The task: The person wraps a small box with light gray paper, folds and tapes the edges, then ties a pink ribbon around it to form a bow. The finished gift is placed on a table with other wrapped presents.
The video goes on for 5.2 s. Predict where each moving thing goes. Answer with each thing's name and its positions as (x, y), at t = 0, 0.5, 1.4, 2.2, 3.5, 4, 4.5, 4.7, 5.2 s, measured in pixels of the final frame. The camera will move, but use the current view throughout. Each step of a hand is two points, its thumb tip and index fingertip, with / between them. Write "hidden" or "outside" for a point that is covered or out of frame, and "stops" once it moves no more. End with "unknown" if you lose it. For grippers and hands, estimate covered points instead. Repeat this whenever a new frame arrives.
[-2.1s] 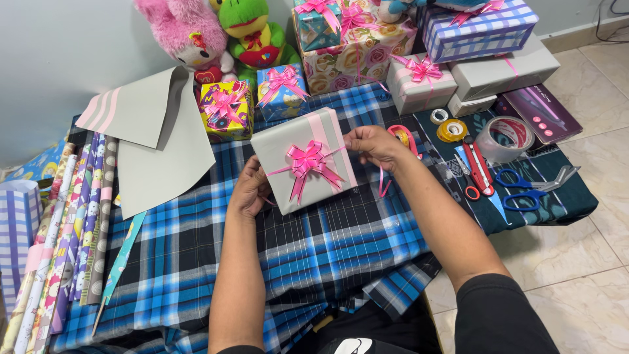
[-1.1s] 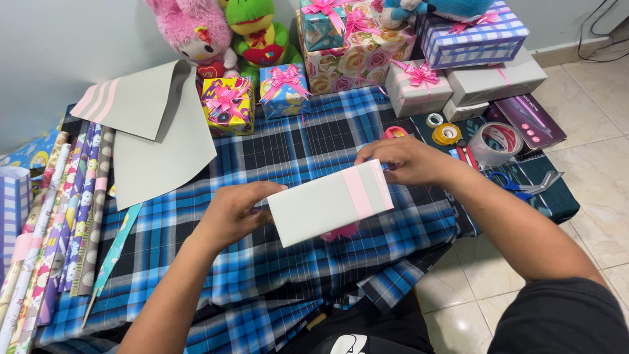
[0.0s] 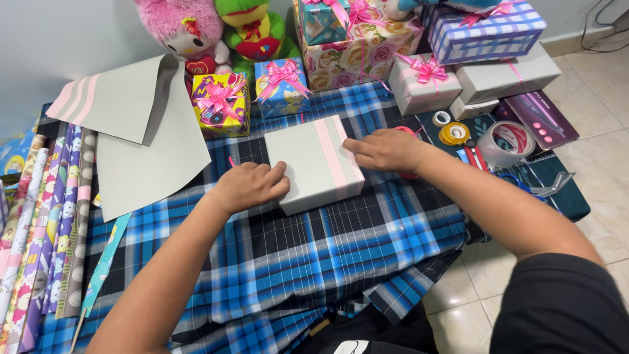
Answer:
pink ribbon with pull bow: (233, 162) (230, 158) (220, 156) (254, 143) (315, 151) (317, 152) (321, 155) (317, 156) (305, 139)
left hand: (272, 182)/(279, 179) (273, 183)/(280, 179) (275, 171)/(281, 166) (288, 165)/(288, 157) (310, 168)/(319, 161) (310, 165)/(311, 157) (304, 167)/(304, 163) (303, 169)/(301, 166) (307, 169)/(318, 153)
right hand: (365, 159)/(364, 154) (366, 148)/(366, 146) (337, 163)/(341, 160) (333, 158)/(338, 156) (319, 152)/(316, 141) (307, 146)/(308, 139) (331, 128)/(330, 122) (323, 162)/(320, 155) (324, 155)/(320, 149)

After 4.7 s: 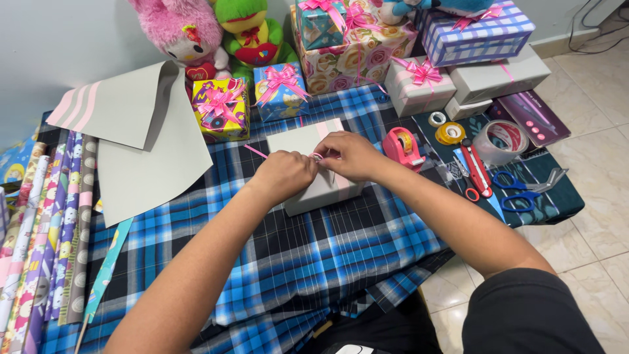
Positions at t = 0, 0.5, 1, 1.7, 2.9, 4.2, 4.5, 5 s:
pink ribbon with pull bow: (317, 157) (306, 141) (256, 154) (309, 152) (304, 157) (303, 158) (302, 156) (306, 154)
left hand: (304, 170)/(303, 167) (309, 170)/(319, 155) (309, 163)/(314, 153) (311, 157)/(305, 149) (300, 169)/(289, 161) (301, 161)/(293, 159) (298, 159)/(297, 151) (298, 153)/(292, 144)
right hand: (324, 164)/(321, 156) (325, 157)/(320, 151) (319, 161)/(316, 153) (312, 157)/(315, 154) (309, 154)/(311, 154) (306, 157)/(308, 154) (306, 159)/(307, 155) (310, 156)/(313, 154)

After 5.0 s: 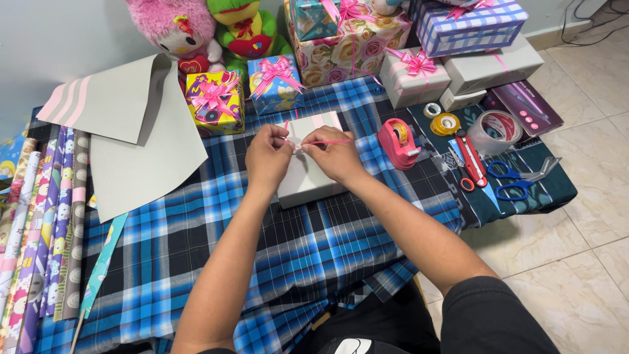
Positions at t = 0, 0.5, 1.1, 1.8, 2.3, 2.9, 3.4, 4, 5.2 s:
pink ribbon with pull bow: (300, 146) (302, 154) (308, 149) (315, 151) (318, 151) (315, 154) (309, 152) (306, 155) (309, 147)
left hand: (291, 145)/(285, 136) (289, 149)/(286, 142) (295, 143)/(290, 134) (298, 144)/(292, 135) (301, 145)/(297, 139) (301, 152)/(297, 141) (307, 145)/(289, 131) (301, 151)/(295, 149) (307, 149)/(295, 137)
right hand: (304, 147)/(307, 145) (312, 152)/(314, 151) (318, 146)/(321, 145) (333, 146)/(338, 146) (334, 151)/(342, 148) (330, 159)/(326, 156) (332, 167)/(332, 163) (333, 167)/(333, 164) (336, 169)/(338, 164)

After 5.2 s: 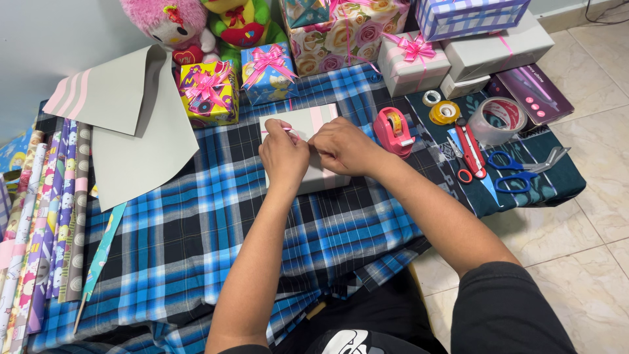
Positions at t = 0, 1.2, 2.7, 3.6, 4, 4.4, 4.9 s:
left hand: (297, 139)/(285, 126) (299, 142)/(291, 124) (302, 142)/(274, 106) (299, 141)/(285, 122) stops
right hand: (324, 159)/(326, 154) (319, 151)/(325, 144) (307, 129)/(310, 123) (305, 130)/(306, 126) (303, 132)/(305, 130) stops

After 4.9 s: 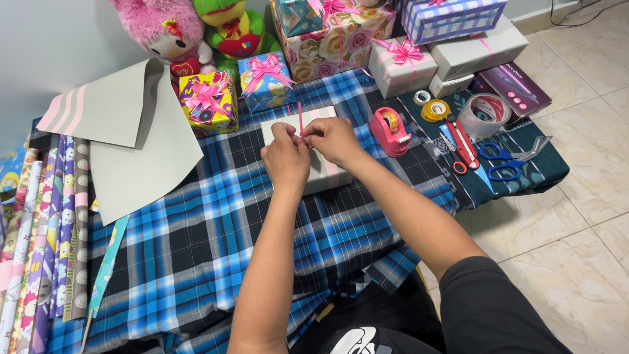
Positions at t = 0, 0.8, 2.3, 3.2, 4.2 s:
left hand: (301, 143)/(290, 130) (299, 143)/(288, 131) (300, 140)/(301, 137) stops
right hand: (308, 140)/(304, 135) (303, 138)/(301, 133) (306, 139)/(304, 132) (316, 148)/(310, 148) (319, 167)/(313, 148)

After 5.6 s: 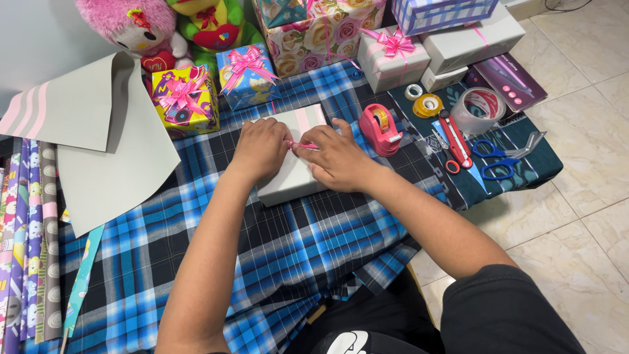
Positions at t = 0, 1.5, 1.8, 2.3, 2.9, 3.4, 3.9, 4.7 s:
right hand: (314, 168)/(296, 150) (316, 168)/(297, 152) (315, 167)/(298, 151) (315, 167)/(299, 151) (319, 159)/(302, 140) (312, 148)/(313, 144) (310, 148)/(312, 147) (306, 162)/(299, 158)

